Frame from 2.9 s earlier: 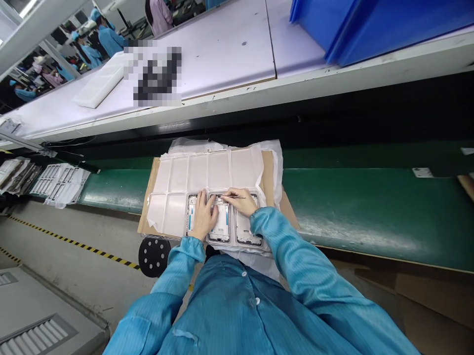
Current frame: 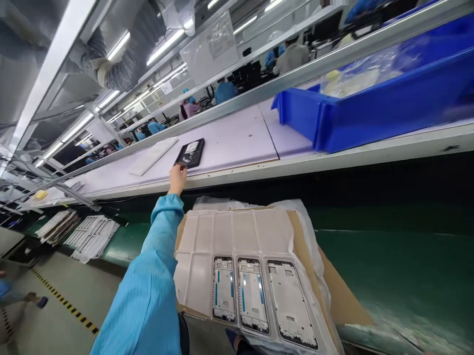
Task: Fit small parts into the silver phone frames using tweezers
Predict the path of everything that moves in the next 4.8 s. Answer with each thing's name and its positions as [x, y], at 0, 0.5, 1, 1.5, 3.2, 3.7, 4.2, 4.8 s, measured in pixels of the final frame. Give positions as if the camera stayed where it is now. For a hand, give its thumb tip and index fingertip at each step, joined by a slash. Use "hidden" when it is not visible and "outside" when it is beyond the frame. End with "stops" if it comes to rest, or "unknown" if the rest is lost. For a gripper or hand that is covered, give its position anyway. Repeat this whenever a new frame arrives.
metal tweezers: [358, 311] outside outside [365, 332] hidden hidden outside [321, 277]
left hand: [185, 169]/[188, 168] [192, 158]/[192, 158] unknown

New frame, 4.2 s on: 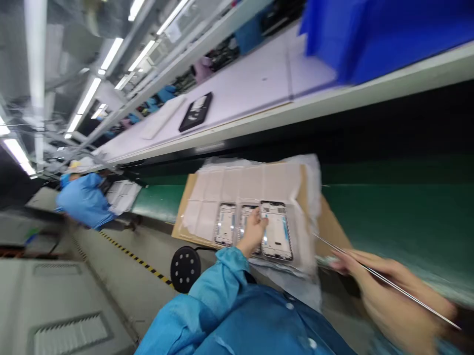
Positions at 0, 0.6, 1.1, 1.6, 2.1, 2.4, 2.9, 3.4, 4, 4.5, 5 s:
metal tweezers: [385, 281] [308, 214] [300, 212] [381, 235] [437, 306] [447, 314] [368, 220] [366, 217] [312, 259] [296, 255] [350, 307]
left hand: [263, 220]/[264, 208] [271, 218]/[272, 209] [269, 221]/[271, 212] [270, 221]/[268, 209] [271, 219]/[269, 210] [271, 218]/[269, 210] [271, 219]/[269, 210] [270, 220]/[270, 212] [289, 259]/[295, 251] [266, 262]/[271, 264] [268, 270]/[274, 271]
right hand: [336, 254]/[341, 255] [288, 210]/[291, 217] [283, 211]/[286, 217] [356, 225]/[362, 231] [414, 290]/[417, 299] [426, 298]/[429, 308] [353, 216]/[361, 228] [345, 208]/[355, 223] [290, 256]/[291, 272] [279, 266]/[276, 274] [324, 309]/[322, 283]

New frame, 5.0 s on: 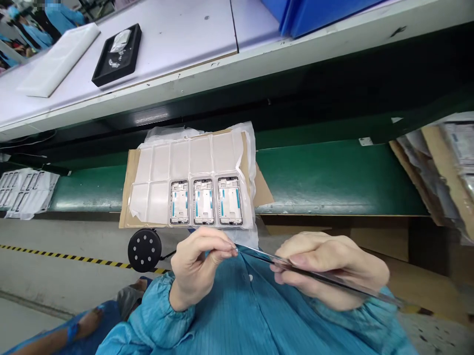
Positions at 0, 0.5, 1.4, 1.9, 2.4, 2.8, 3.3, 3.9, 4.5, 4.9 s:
metal tweezers: [311, 273] [307, 263] [286, 203] [245, 178] [245, 176] [245, 176] [244, 177] [270, 174] [259, 177] [253, 179]
left hand: [229, 250]/[236, 250] [234, 248]/[240, 249] [207, 196]/[206, 186] [222, 190]/[218, 178] [222, 190]/[221, 179] [222, 190]/[219, 179] [222, 190]/[222, 178] [223, 188]/[223, 177] [141, 217]/[132, 215] [135, 221]/[121, 221]
right hand: [284, 277]/[289, 259] [274, 265]/[281, 267] [254, 201]/[265, 210] [233, 179]/[238, 184] [231, 179]/[237, 184] [231, 178]/[237, 183] [232, 179]/[238, 183] [259, 168]/[258, 179] [233, 185]/[225, 177] [247, 182]/[246, 179]

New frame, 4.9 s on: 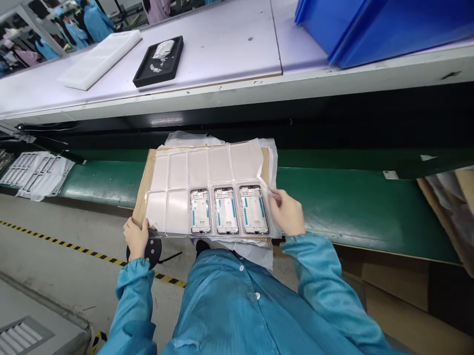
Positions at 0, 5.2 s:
metal tweezers: [275, 195] [353, 208]
clear tray with white liner: [209, 188] outside
left hand: [146, 219]/[133, 217] [157, 187]/[154, 184]
right hand: [269, 197]/[267, 194] [338, 197]/[324, 202]

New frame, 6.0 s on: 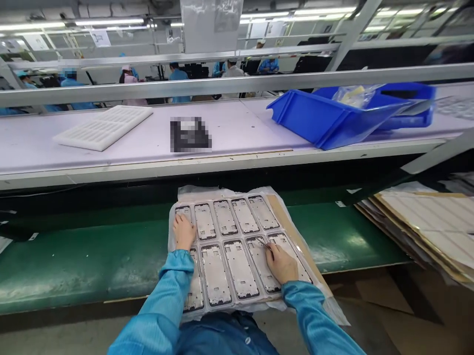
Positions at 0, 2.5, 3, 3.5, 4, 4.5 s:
metal tweezers: [266, 246] [259, 249] [200, 269] [199, 274] [201, 267] [204, 266]
left hand: [192, 225]/[183, 212] [182, 229]/[178, 228] [151, 252]/[154, 243] [156, 260]/[150, 249] [146, 250]/[154, 240] [181, 284]/[180, 293]
right hand: [268, 248]/[266, 247] [233, 240]/[229, 238] [179, 269]/[174, 272] [179, 278]/[177, 280] [185, 272]/[180, 271] [184, 288]/[195, 291]

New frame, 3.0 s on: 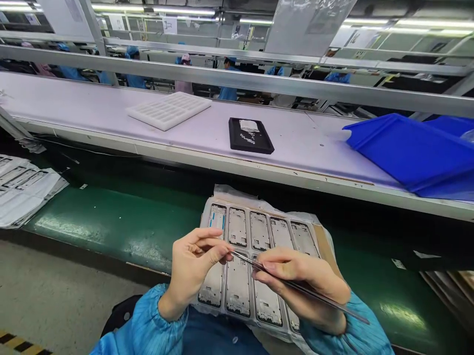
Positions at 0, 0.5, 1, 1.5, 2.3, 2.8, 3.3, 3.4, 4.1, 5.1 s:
metal tweezers: [298, 286] [294, 291] [298, 284] [279, 279] hidden hidden hidden [323, 247] [235, 206] [233, 206]
left hand: [228, 245]/[220, 235] [231, 255]/[219, 241] [221, 241]/[221, 232] [243, 287]/[236, 294] [258, 237]/[253, 237] unknown
right hand: [259, 273]/[262, 276] [259, 283]/[264, 286] [266, 280]/[270, 279] [256, 294]/[264, 301] [272, 270]/[264, 265] unknown

